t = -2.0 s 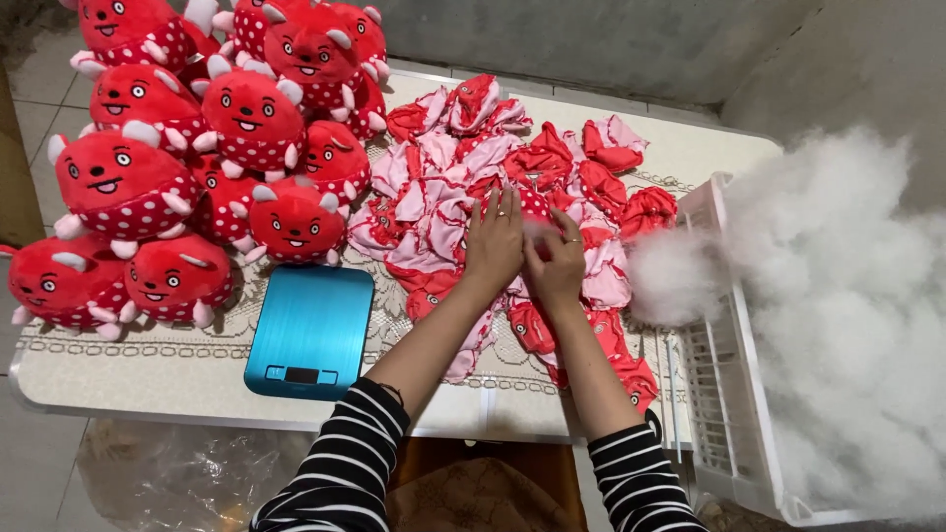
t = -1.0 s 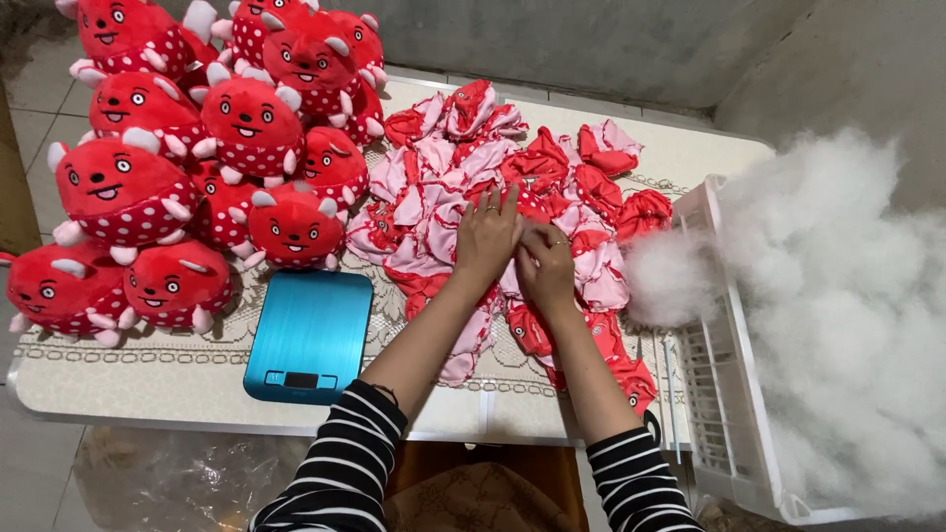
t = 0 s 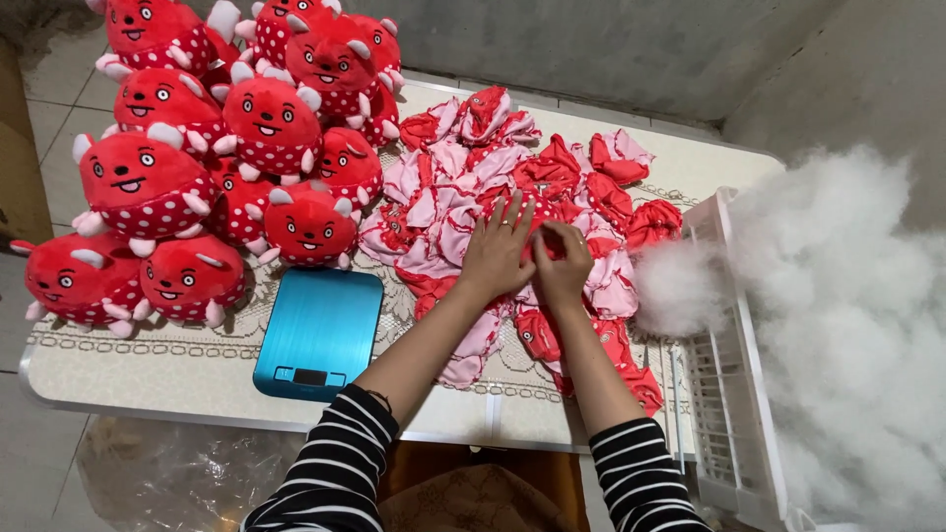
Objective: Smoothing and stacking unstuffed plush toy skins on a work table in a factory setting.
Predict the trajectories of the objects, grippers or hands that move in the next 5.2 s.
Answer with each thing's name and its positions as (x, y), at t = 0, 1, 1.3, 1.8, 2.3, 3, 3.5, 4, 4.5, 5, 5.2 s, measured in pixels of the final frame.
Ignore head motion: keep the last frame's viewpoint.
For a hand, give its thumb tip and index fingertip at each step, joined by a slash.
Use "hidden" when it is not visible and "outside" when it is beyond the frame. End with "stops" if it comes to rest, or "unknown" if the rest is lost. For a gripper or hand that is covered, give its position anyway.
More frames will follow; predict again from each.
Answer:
left hand: (525, 261)/(533, 202) (518, 241)/(528, 212) (510, 231)/(526, 196) (519, 246)/(527, 214) (513, 238)/(522, 204) (508, 242)/(520, 215) (509, 241)/(518, 209) (510, 247)/(518, 211) (514, 249)/(521, 216) stops
right hand: (537, 233)/(543, 223) (524, 215)/(527, 191) (549, 227)/(546, 201) (533, 213)/(538, 190) (537, 235)/(536, 183) (532, 219)/(532, 192) (544, 238)/(538, 200) (529, 230)/(535, 204) (531, 222)/(538, 195) (530, 237)/(537, 188) (530, 223)/(538, 193)

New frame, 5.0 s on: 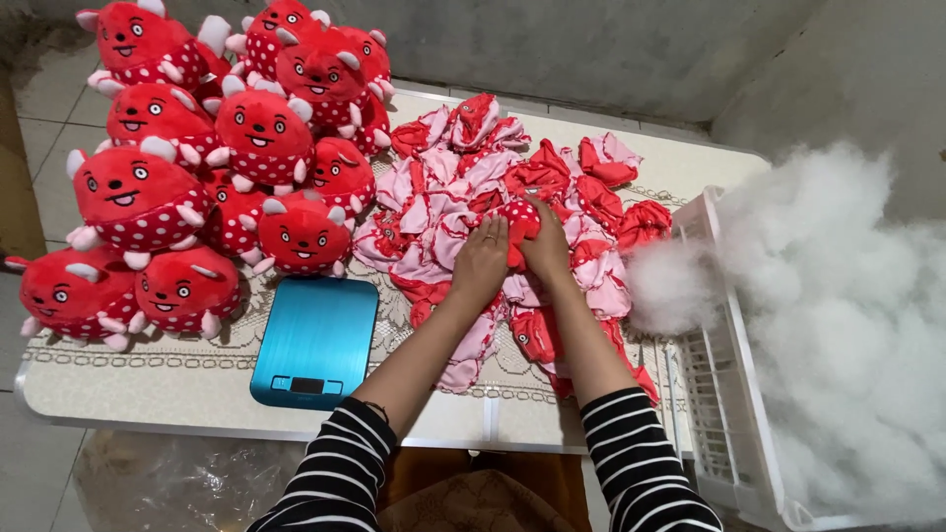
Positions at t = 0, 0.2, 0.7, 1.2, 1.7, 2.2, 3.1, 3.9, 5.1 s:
left hand: (501, 253)/(506, 219) (501, 255)/(507, 225) (501, 251)/(502, 217) (511, 272)/(520, 213) (497, 250)/(509, 232) (503, 254)/(504, 248) (509, 255)/(512, 233) (502, 252)/(516, 234) (511, 255)/(499, 244)
right hand: (519, 242)/(524, 194) (518, 228)/(526, 198) (530, 242)/(518, 206) (534, 226)/(523, 214) (518, 261)/(516, 239) (519, 255)/(515, 244) (524, 250)/(523, 243) (513, 251)/(524, 257) (513, 255)/(511, 222)

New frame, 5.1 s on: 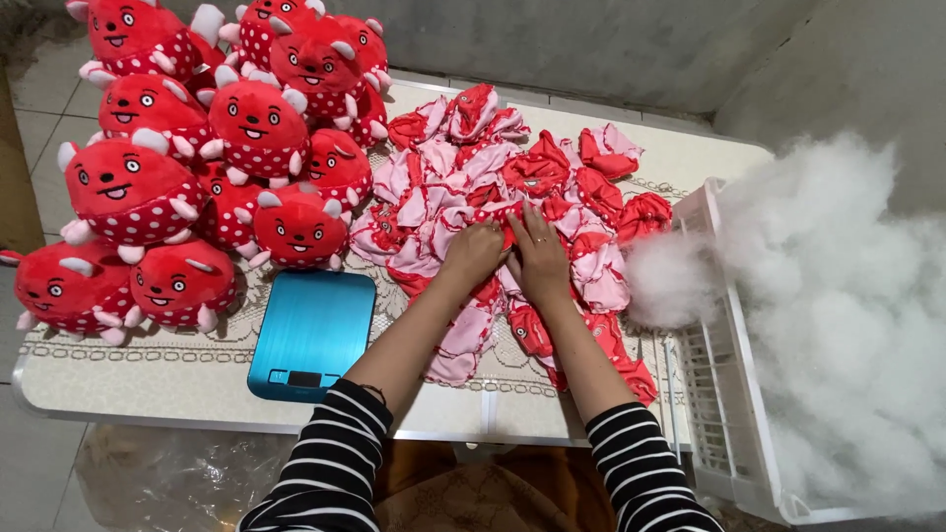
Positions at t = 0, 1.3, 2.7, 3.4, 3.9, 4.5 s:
partly stuffed red polka-dot plush toy: (504, 225) (531, 224) (531, 224) (531, 224) (531, 224) (514, 221)
fluffy ball of white stuffing: (671, 279) (679, 270) (664, 257) (666, 264) (668, 270) (669, 278)
small tuft of white stuffing: hidden hidden hidden hidden (620, 257) (599, 246)
left hand: (510, 248)/(498, 236) (634, 291)/(654, 249) (621, 249)/(621, 240) (624, 244)/(624, 241) (607, 241)/(606, 242) (581, 230)/(581, 227)
right hand: (512, 247)/(509, 214) (654, 289)/(655, 261) (632, 254)/(634, 251) (611, 277)/(632, 224) (637, 252)/(637, 246) (593, 270)/(611, 203)

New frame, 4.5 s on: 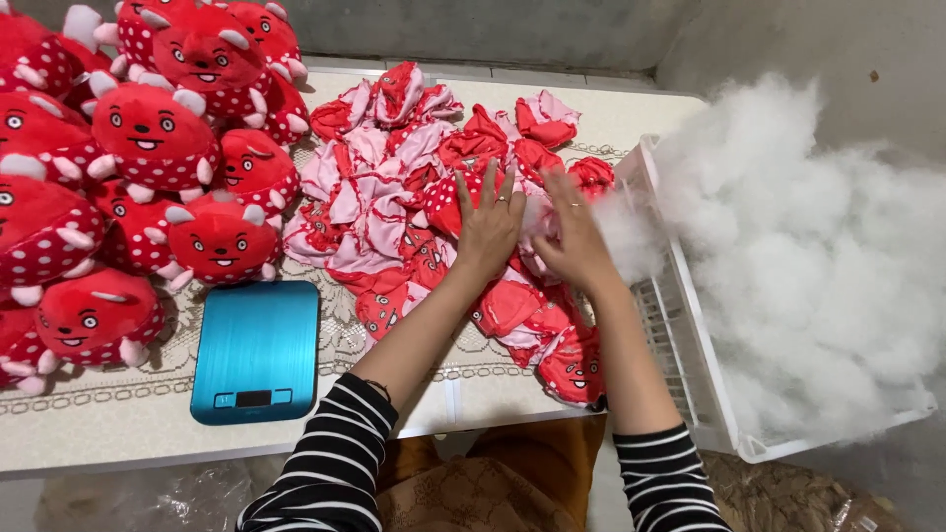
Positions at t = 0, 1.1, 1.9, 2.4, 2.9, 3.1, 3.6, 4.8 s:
left hand: (518, 204)/(518, 200) (448, 211)/(435, 174) (447, 210)/(435, 176) (451, 216)/(442, 184) (448, 241)/(446, 191) (429, 229)/(434, 184) (443, 231)/(445, 203) (444, 233)/(446, 199)
right hand: (535, 244)/(542, 172) (467, 240)/(456, 217) (447, 218)/(448, 206) (444, 190)/(449, 165) (443, 199)/(438, 174) (465, 221)/(442, 168) (464, 207)/(448, 176) (472, 224)/(444, 178)

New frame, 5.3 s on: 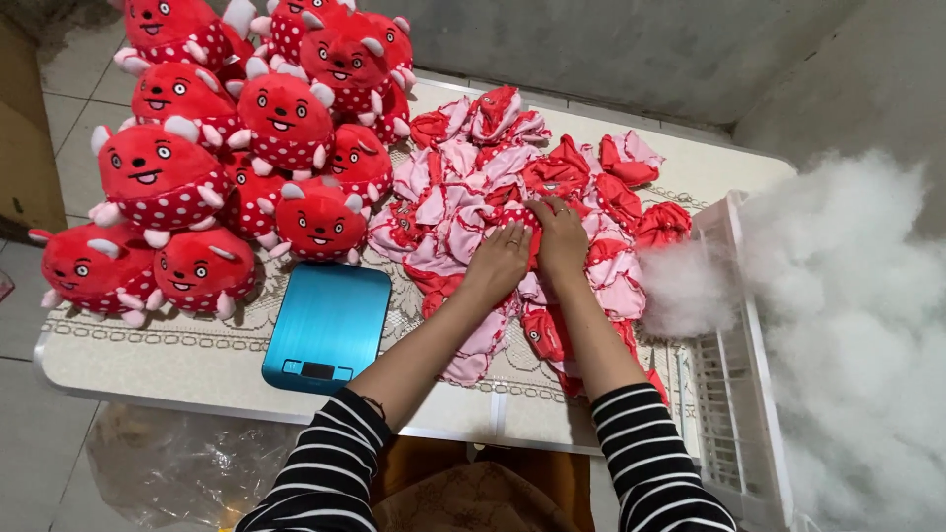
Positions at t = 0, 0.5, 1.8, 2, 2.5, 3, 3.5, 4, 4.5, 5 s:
left hand: (522, 257)/(529, 229) (513, 241)/(523, 212) (528, 266)/(537, 224) (514, 232)/(528, 204) (510, 234)/(515, 205) (504, 230)/(511, 213) (500, 239)/(506, 229) (504, 230)/(515, 200) (509, 248)/(515, 230) (505, 241)/(510, 218)
right hand: (542, 223)/(525, 203) (530, 234)/(529, 196) (538, 219)/(531, 199) (538, 214)/(550, 178) (526, 246)/(521, 195) (525, 240)/(512, 189) (530, 219)/(517, 192) (529, 236)/(525, 181) (523, 226)/(517, 199) (512, 225)/(508, 207)

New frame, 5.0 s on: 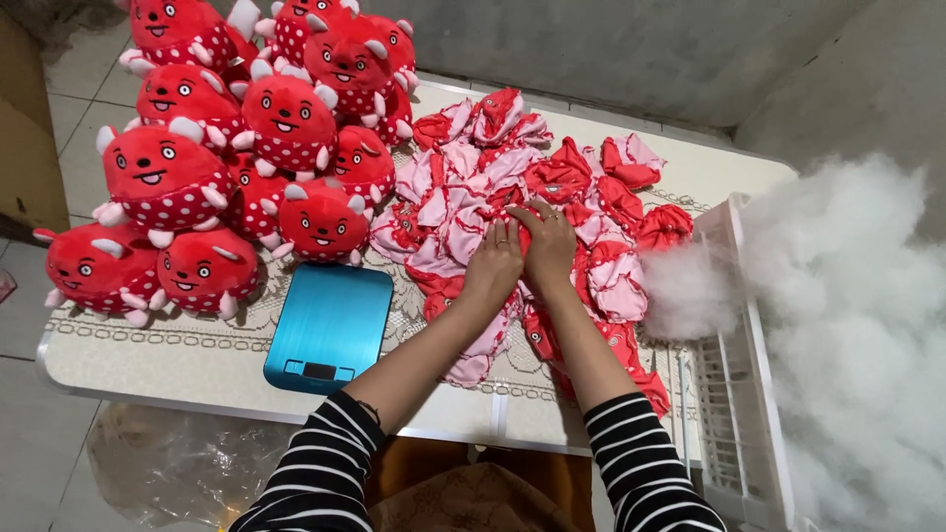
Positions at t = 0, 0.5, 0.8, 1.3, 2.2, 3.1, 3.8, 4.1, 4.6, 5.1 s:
fluffy ball of white stuffing: (687, 291) (687, 291) (687, 291) (687, 291) (687, 291) (697, 274) (691, 282) stops
left hand: (509, 245)/(514, 222) (509, 244)/(519, 214) (521, 249)/(533, 225) (520, 242)/(533, 213) (516, 242)/(523, 223) (639, 296)/(663, 254) (636, 268)/(642, 259) (642, 268)/(661, 246) (637, 262)/(634, 257) (624, 259)/(627, 256)
right hand: (516, 229)/(511, 211) (525, 239)/(545, 189) (541, 231)/(536, 216) (533, 218)/(534, 194) (529, 253)/(524, 224) (652, 304)/(679, 248) (672, 277)/(672, 274) (653, 280)/(649, 269) (649, 281)/(656, 262) (644, 269)/(639, 263)

